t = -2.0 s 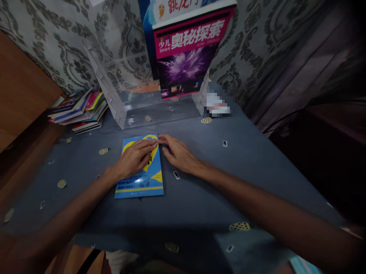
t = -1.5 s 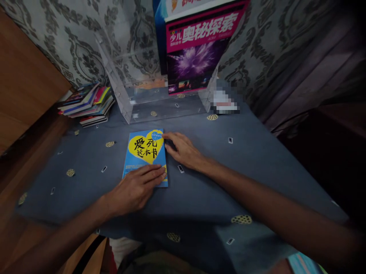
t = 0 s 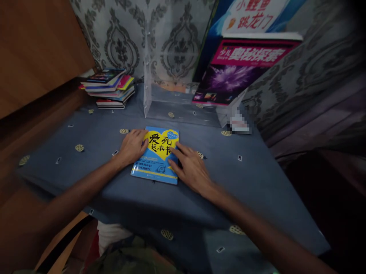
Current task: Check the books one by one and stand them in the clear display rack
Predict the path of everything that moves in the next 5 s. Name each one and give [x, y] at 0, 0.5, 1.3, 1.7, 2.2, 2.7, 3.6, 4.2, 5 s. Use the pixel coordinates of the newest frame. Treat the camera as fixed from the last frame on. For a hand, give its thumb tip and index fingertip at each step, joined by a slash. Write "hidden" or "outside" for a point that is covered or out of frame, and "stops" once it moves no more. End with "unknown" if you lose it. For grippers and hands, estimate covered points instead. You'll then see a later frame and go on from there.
blue paperback with yellow heart cover: [157, 155] [158, 154] [167, 149] [165, 157] [165, 158] [165, 158] [165, 158] [165, 158] [158, 160]
left hand: [148, 138]/[150, 132] [150, 136]/[151, 130] [145, 153]/[158, 148] [140, 165]/[155, 154] [156, 141]/[160, 135] [168, 140]/[174, 134] [175, 134]/[178, 132] [175, 130]/[175, 130] [184, 163]/[184, 155]
right hand: [170, 159]/[168, 149] [169, 155]/[167, 145] [190, 151]/[178, 146] [190, 159]/[176, 156] [179, 152]/[173, 146] [174, 147]/[172, 136] [180, 143]/[184, 128] [180, 143]/[184, 134] [202, 141]/[194, 132]

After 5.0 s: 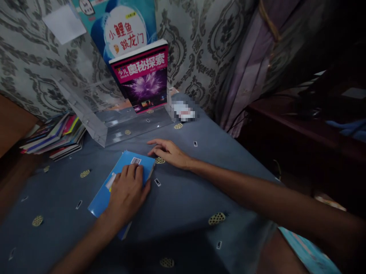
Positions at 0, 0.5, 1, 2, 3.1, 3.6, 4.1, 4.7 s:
blue paperback with yellow heart cover: [122, 190] [121, 190] [118, 189] [121, 183] [112, 165] stops
left hand: [148, 179]/[144, 170] [144, 176]/[142, 172] [139, 173]/[141, 166] [123, 220]/[128, 189] [116, 187]/[119, 176] [112, 185]/[119, 175] [117, 189]/[120, 176] [124, 156]/[129, 148]
right hand: [153, 150]/[143, 144] [155, 148]/[144, 141] [154, 147]/[145, 140] [142, 160]/[135, 159] [128, 165]/[120, 164] [123, 172]/[112, 170] [123, 191]/[122, 192] [121, 199]/[126, 197]

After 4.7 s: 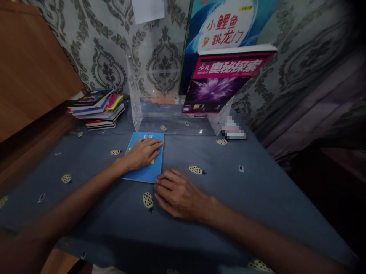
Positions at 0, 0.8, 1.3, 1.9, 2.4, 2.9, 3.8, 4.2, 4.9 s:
left hand: [159, 151]/[164, 144] [157, 141]/[162, 136] [157, 141]/[162, 137] [157, 143]/[161, 139] [156, 153]/[162, 147] [155, 164]/[161, 159] [147, 193]/[156, 180] [121, 189]/[132, 178] [133, 143]/[139, 138]
right hand: [154, 194]/[156, 194] [163, 143]/[157, 137] [162, 143]/[158, 136] [163, 147]/[157, 139] [167, 157]/[156, 148] [170, 169]/[153, 160] [168, 190]/[150, 184] [167, 190]/[151, 185] [155, 146]/[154, 138]

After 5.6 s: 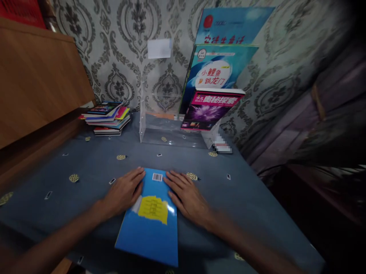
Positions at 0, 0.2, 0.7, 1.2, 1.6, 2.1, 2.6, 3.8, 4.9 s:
blue paperback with yellow heart cover: [152, 210] [151, 239] [151, 238] [162, 181] [164, 174] stops
left hand: [142, 183]/[148, 172] [141, 203]/[148, 188] [140, 207]/[147, 193] [134, 184]/[142, 173] [146, 172]/[148, 171] [154, 155]/[158, 151] [155, 155]/[158, 152] [168, 158]/[172, 153] [177, 206]/[189, 198]
right hand: [169, 193]/[161, 179] [179, 272]/[164, 216] [173, 245]/[159, 225] [181, 188]/[174, 187] [174, 168]/[180, 175] [160, 169]/[157, 164] [175, 160]/[171, 152] [179, 159]/[172, 153] [178, 161]/[173, 154]

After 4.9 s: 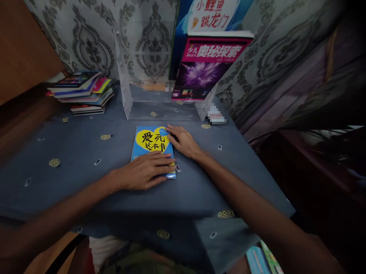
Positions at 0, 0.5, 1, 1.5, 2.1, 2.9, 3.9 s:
left hand: [166, 179]/[178, 171] [167, 180]/[167, 169] [165, 175]/[165, 170] [163, 181]/[166, 171] [149, 142]/[150, 131] [147, 140]/[143, 129] [149, 143]/[144, 132]
right hand: [168, 135]/[163, 129] [168, 165]/[160, 152] [172, 166]/[162, 159] [166, 177]/[162, 159] [168, 173]/[164, 153] [158, 151]/[160, 136] [160, 154]/[170, 135]

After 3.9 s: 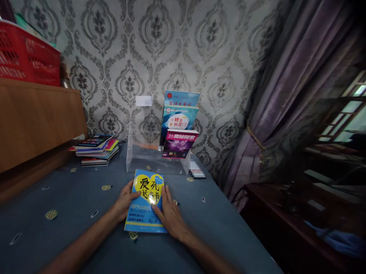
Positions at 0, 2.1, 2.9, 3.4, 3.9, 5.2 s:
blue paperback with yellow heart cover: [147, 200] [162, 183] [162, 182] [160, 180] [168, 174] [183, 128]
left hand: [144, 192]/[141, 182] [151, 193]/[146, 177] [153, 192]/[146, 175] [154, 190]/[146, 174] [159, 183]/[155, 172] [171, 140]/[170, 132]
right hand: [153, 205]/[161, 187] [174, 195]/[173, 194] [175, 196]/[173, 195] [176, 194]/[173, 191] [177, 187]/[176, 184] unknown

